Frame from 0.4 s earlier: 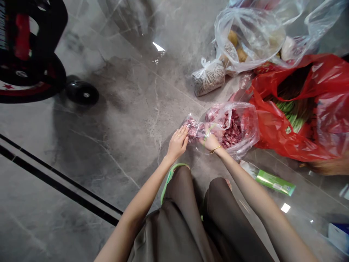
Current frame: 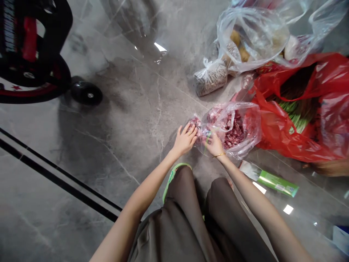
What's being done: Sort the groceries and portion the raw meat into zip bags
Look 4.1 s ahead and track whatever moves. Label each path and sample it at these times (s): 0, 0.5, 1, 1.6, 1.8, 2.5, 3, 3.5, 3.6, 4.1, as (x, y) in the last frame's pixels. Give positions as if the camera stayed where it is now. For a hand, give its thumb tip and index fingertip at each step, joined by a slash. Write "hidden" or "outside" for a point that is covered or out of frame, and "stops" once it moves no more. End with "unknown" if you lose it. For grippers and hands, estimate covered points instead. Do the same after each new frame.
clear zip bag with green seal: (198, 130) (196, 133) (190, 133) (190, 135) (189, 131) (189, 134) (189, 134) (189, 133) (191, 135) (189, 132)
left hand: (194, 136)/(196, 128) (199, 140)/(194, 135) (187, 138)/(182, 126) (188, 140)/(190, 129) (201, 147)/(201, 135) (204, 145)/(209, 133) (197, 151)/(203, 133) (197, 147)/(201, 132) (191, 142)/(193, 128) (199, 144)/(202, 133)
right hand: (203, 140)/(207, 127) (197, 142)/(203, 127) (197, 136)/(198, 128) (234, 125)/(234, 118) (231, 126)/(231, 119) (244, 128)/(244, 125) (197, 137)/(194, 136) (196, 138)/(191, 136) (198, 140)/(194, 136) (202, 148)/(201, 149)

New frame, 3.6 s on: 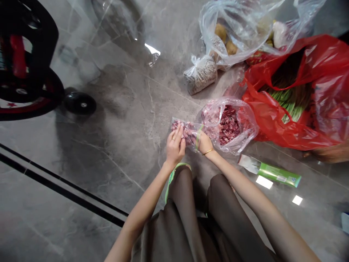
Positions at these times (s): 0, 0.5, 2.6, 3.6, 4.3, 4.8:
clear zip bag with green seal: (186, 134) (185, 132) (185, 132) (187, 136) (174, 134) (177, 127)
left hand: (185, 141)/(185, 127) (195, 143)/(196, 132) (197, 141)/(202, 128) (203, 127)/(200, 123) (172, 119)/(169, 120) (190, 121)/(193, 118)
right hand: (193, 138)/(189, 135) (198, 147)/(197, 148) (193, 134)/(189, 129) (201, 156)/(204, 159) (197, 139)/(197, 141) (197, 127)/(199, 131)

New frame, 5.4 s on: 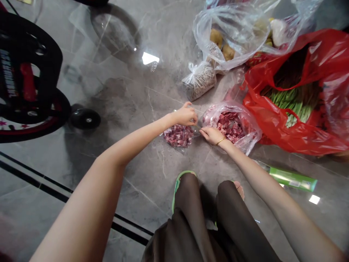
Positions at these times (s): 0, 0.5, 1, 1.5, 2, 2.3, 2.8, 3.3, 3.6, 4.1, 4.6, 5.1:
left hand: (195, 125)/(194, 126) (188, 120)/(187, 122) (177, 112)/(175, 113) (185, 119)/(185, 115) (192, 121)/(191, 122) (192, 122)/(191, 123) (193, 128)/(192, 129) (188, 120)/(184, 121) (187, 121)/(178, 117) (188, 120)/(179, 117) (194, 122)/(192, 123) (196, 124)/(195, 125)

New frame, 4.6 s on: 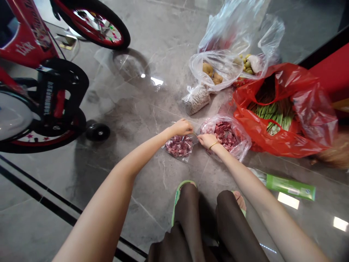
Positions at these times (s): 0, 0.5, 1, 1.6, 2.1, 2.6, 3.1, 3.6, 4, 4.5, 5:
clear zip bag with green seal: hidden hidden hidden hidden hidden (262, 177) (237, 173) (207, 151) (203, 161) (205, 159) (208, 167)
left hand: (191, 133)/(191, 134) (193, 134)/(192, 135) (189, 132)/(183, 130) (176, 128)/(172, 129) (239, 168)/(237, 171) (257, 176)/(259, 178) (221, 173)/(218, 176) (195, 178)/(196, 180) (210, 168)/(207, 168) (213, 166)/(209, 172) (214, 167)/(209, 173)
right hand: (198, 138)/(198, 141) (198, 138)/(199, 141) (198, 137)/(198, 140) (197, 136)/(198, 139) (296, 139)/(268, 133) (308, 182)/(280, 177) (294, 172)/(271, 167) (212, 160)/(212, 167) (211, 160)/(210, 170) (210, 162)/(210, 163) (211, 163)/(210, 168)

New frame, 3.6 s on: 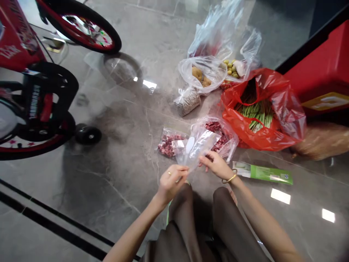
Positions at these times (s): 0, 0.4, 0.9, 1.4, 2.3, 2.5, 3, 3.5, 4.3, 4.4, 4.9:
clear zip bag with green seal: (195, 148) (194, 158) (195, 157) (199, 164) (198, 155) (196, 154) (197, 153) (196, 155) (195, 151) stops
left hand: (185, 174)/(186, 175) (200, 164)/(197, 165) (204, 163)/(200, 169) (204, 164)/(200, 170) (199, 158)/(199, 164) (190, 154)/(191, 159) (192, 151)/(189, 153) (189, 163)/(193, 153) (197, 160)/(194, 144) stops
right hand: (199, 156)/(201, 163) (200, 157)/(200, 166) (200, 159)/(201, 160) (201, 160)/(201, 165) (200, 156)/(204, 162) (202, 156)/(204, 162) (204, 151)/(206, 151) (204, 165)/(199, 153) (206, 144)/(205, 131) stops

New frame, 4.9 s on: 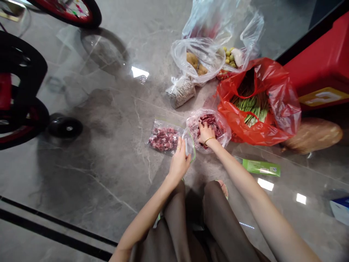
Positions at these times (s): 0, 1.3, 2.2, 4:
handful of raw meat pieces: hidden hidden (211, 142) (193, 143)
left hand: (188, 155)/(185, 137) (198, 158)/(192, 136) (198, 157)/(191, 136) (194, 160)/(186, 138)
right hand: (200, 138)/(198, 124) (193, 145)/(190, 140) (202, 146)/(207, 132) (188, 145)/(188, 139)

